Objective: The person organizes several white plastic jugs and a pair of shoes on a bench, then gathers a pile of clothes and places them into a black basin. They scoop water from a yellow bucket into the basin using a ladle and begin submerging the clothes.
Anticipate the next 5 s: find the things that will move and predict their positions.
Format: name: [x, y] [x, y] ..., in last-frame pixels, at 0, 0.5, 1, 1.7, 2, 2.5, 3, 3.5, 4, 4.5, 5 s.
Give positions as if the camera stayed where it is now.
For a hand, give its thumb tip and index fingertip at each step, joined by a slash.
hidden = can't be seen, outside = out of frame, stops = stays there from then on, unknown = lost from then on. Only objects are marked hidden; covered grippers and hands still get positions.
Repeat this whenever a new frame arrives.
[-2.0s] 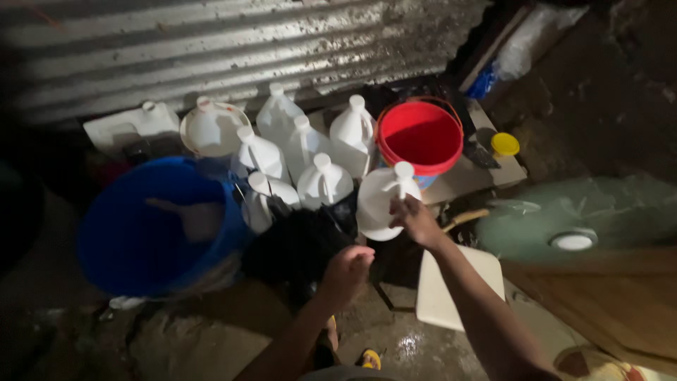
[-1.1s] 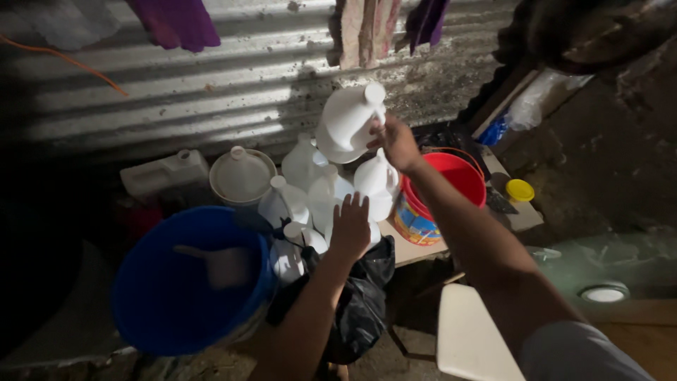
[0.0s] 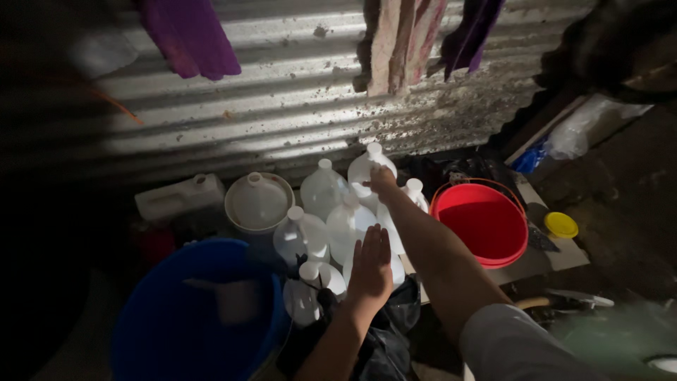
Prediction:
left hand: [386, 262]/[383, 232] [385, 263]/[382, 232] [460, 348]/[467, 322] outside outside unknown
right hand: [360, 183]/[370, 173] [393, 207]/[390, 197] outside outside outside unknown

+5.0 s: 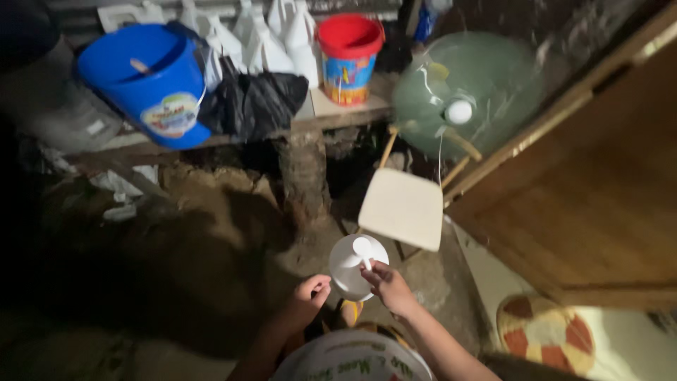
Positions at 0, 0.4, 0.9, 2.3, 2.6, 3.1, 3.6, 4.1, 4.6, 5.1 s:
white plastic jug: [358, 265] [346, 149] [317, 81] hidden hidden hidden hidden hidden hidden hidden
left hand: [328, 286]/[329, 279] [346, 196]/[341, 191] [327, 102]/[327, 109] [404, 274]/[407, 279] [455, 353]/[454, 355] outside outside outside outside outside
right hand: [365, 269]/[362, 264] [349, 146]/[346, 147] [319, 69]/[316, 73] [416, 327]/[406, 330] outside outside outside outside outside outside

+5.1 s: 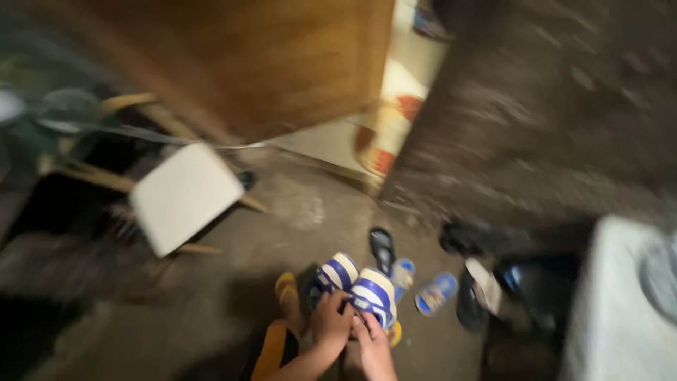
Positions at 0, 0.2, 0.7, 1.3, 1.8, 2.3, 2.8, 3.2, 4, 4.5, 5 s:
pair of blue and white sneakers: [357, 290] [283, 291] outside outside outside outside outside outside outside hidden hidden
left hand: [350, 304]/[346, 296] [281, 310]/[277, 305] [7, 335]/outside outside outside outside outside outside outside outside outside
right hand: [357, 320]/[354, 309] [311, 310]/[302, 311] [5, 324]/[4, 329] outside outside outside outside outside outside outside outside

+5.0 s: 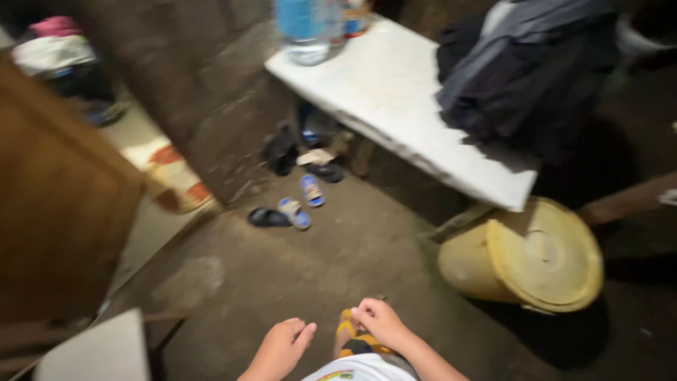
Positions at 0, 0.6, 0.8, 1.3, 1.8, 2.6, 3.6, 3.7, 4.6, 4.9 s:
yellow bucket lid: [546, 255] [546, 255] [546, 255] [546, 255] [546, 255] [552, 249] outside outside outside outside
left hand: [313, 327]/[303, 341] [368, 226]/[365, 230] [369, 183]/[367, 188] [406, 145]/[403, 148] [485, 183]/[483, 186] [475, 205]/[472, 208] [466, 300]/[462, 303] [459, 338]/[453, 341] outside outside
right hand: [353, 311]/[358, 319] [380, 223]/[382, 230] [387, 202]/[386, 201] [429, 196]/[426, 199] [492, 245]/[484, 251] [542, 259]/[539, 254] outside outside outside outside

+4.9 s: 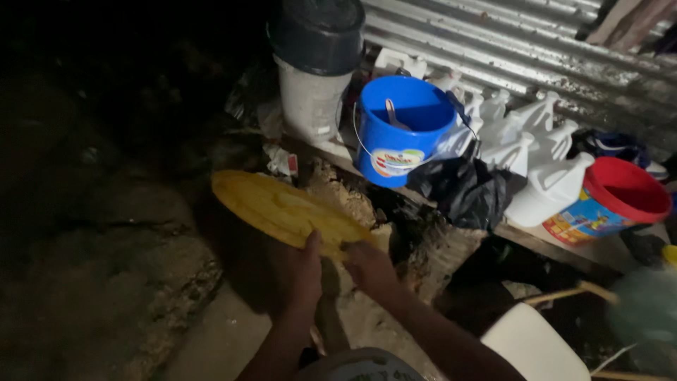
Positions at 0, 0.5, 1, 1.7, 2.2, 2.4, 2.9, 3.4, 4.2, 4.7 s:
yellow bucket lid: [293, 213] [272, 177] [295, 155] [310, 136] [309, 119] [306, 125] [283, 71] [363, 14] [420, 53] [413, 50]
pale pink plastic ladle: [398, 123] [398, 123] [397, 136] [390, 138] [385, 136] [383, 139] [402, 96] [472, 115] [476, 114] [382, 151]
left hand: [313, 232]/[309, 224] [261, 213]/[260, 208] [280, 204]/[268, 197] [293, 181]/[284, 169] [289, 167]/[276, 155] [286, 167]/[276, 160] [247, 119]/[238, 116] [311, 65]/[309, 58] [389, 73]/[382, 72] [319, 216]/[317, 214]
right hand: [346, 263]/[342, 248] [392, 148]/[391, 148] [384, 114]/[390, 111] [375, 113]/[372, 112] [374, 115]/[378, 118] [378, 116]/[382, 117] [416, 106]/[414, 102] [492, 160]/[488, 158] [482, 166]/[472, 151] [411, 177]/[401, 173]

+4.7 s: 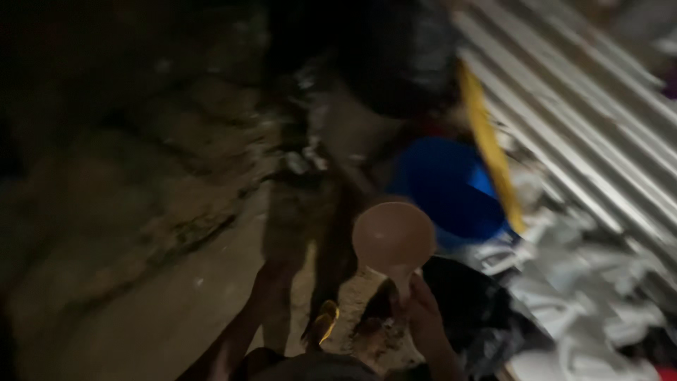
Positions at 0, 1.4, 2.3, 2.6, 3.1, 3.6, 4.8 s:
pale pink plastic ladle: [394, 239] outside outside outside outside outside hidden
left hand: [295, 265]/[297, 258] outside outside outside unknown
right hand: [407, 294]/[401, 277] outside outside outside unknown

